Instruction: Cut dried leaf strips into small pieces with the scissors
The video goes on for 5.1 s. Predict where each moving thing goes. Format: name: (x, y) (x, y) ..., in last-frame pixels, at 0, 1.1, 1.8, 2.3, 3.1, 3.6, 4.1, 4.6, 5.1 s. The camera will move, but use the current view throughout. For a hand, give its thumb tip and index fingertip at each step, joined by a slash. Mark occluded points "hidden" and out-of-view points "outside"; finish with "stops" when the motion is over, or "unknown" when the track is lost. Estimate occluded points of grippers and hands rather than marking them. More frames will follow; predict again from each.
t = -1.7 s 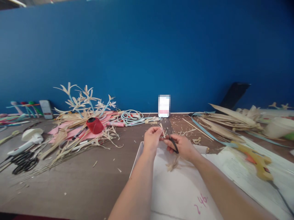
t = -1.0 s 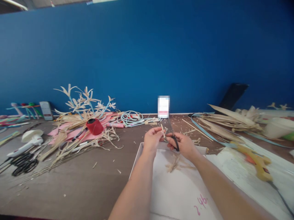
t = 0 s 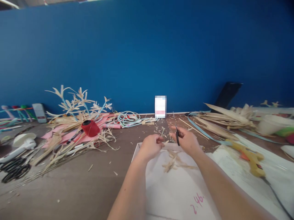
black-handled scissors: (177, 134) (177, 134) (177, 133) (177, 134) (182, 128) (180, 129) (181, 129) (180, 129) (176, 133)
short dried leaf strip: hidden (172, 157) (174, 155) (176, 157) (169, 138) (170, 138) (168, 137) (170, 136) (165, 133)
left hand: (163, 145)/(164, 141) (165, 161)/(168, 159) (171, 155)/(172, 157) (170, 160)/(172, 160) (172, 140)/(168, 144) (172, 138)/(170, 139) (169, 134)/(169, 138) (171, 135)/(170, 138) (166, 131)/(165, 132)
right hand: (172, 135)/(172, 127) (173, 134)/(172, 128) (173, 133)/(172, 128) (172, 133)/(172, 129) (175, 130)/(174, 124) (174, 132)/(172, 125) (174, 131)/(171, 124) (173, 132)/(171, 124) (170, 133)/(167, 130)

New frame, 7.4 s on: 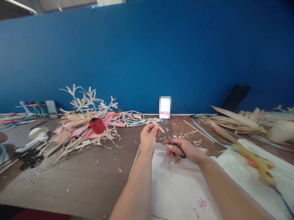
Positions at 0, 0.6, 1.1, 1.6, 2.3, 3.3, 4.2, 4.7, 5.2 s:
black-handled scissors: (173, 144) (173, 143) (174, 140) (174, 139) (174, 141) (173, 142) (173, 141) (181, 133) (178, 135)
short dried leaf strip: (160, 128) (160, 128) (161, 128) (162, 128) (161, 129) (160, 128) (160, 128) (166, 131) (167, 133)
left hand: (158, 126)/(157, 126) (159, 126)/(158, 126) (160, 126)/(158, 127) (160, 128)/(158, 128) (160, 127)/(157, 128) (158, 127)/(157, 128) (158, 127)/(156, 127) (166, 130)/(166, 128) (167, 131)/(167, 131)
right hand: (168, 146)/(163, 144) (168, 145)/(164, 143) (169, 140)/(165, 140) (169, 140)/(165, 140) (168, 141)/(165, 140) (168, 143)/(165, 143) (168, 143)/(166, 142) (173, 136)/(171, 128) (171, 139)/(169, 131)

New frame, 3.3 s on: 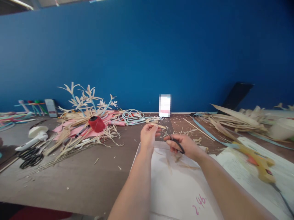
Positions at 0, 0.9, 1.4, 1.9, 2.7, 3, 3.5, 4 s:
black-handled scissors: (173, 140) (173, 140) (181, 131) (178, 133) (172, 142) stops
short dried leaf strip: (160, 126) (160, 126) (166, 130) (167, 131) (161, 126) stops
left hand: (158, 125)/(156, 126) (158, 125)/(156, 126) (166, 128)/(166, 127) (167, 129)/(167, 129) (161, 125)/(160, 125) stops
right hand: (168, 141)/(165, 141) (168, 141)/(166, 140) (173, 134)/(171, 126) (171, 137)/(169, 129) (167, 143)/(163, 141) stops

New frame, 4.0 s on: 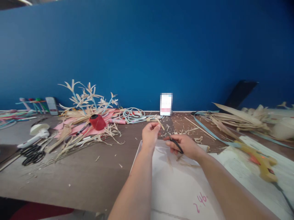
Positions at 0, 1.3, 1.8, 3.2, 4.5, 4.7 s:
black-handled scissors: (173, 141) (173, 140) (173, 140) (186, 127) (181, 130) (179, 131)
short dried leaf strip: (161, 125) (163, 126) (163, 126) (175, 137) (170, 132) (168, 130)
left hand: (160, 124)/(160, 124) (163, 126)/(162, 127) (164, 126)/(163, 126) (175, 139)/(175, 138) (169, 131)/(168, 133) (169, 130)/(168, 131)
right hand: (167, 143)/(164, 141) (167, 143)/(165, 140) (168, 143)/(165, 140) (178, 129)/(179, 122) (175, 133)/(175, 126) (172, 135)/(172, 128)

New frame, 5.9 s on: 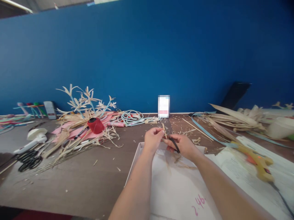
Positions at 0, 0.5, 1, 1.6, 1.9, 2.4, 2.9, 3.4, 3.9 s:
black-handled scissors: (172, 139) (171, 140) (171, 139) (171, 139) (172, 138) (177, 133) stops
right hand: (165, 142)/(164, 141) (165, 141)/(163, 139) (165, 141)/(163, 138) (166, 140)/(163, 138) (166, 141)/(163, 139) (169, 135)/(169, 130) stops

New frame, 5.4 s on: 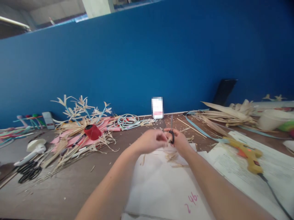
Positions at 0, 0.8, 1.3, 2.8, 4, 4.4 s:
black-handled scissors: (172, 131) (166, 139) (165, 140) (165, 140) (168, 134) (172, 130)
short dried leaf strip: (166, 142) (154, 126) (154, 127) (156, 128) (157, 128) (160, 129)
left hand: (164, 143)/(165, 143) (153, 126)/(154, 126) (154, 126)/(154, 127) (156, 127)/(157, 129) (157, 128)/(158, 129) (159, 129)/(160, 129)
right hand: (165, 132)/(165, 130) (160, 140)/(159, 138) (160, 142)/(159, 139) (160, 143)/(159, 140) (163, 134)/(163, 133) (165, 133)/(165, 127)

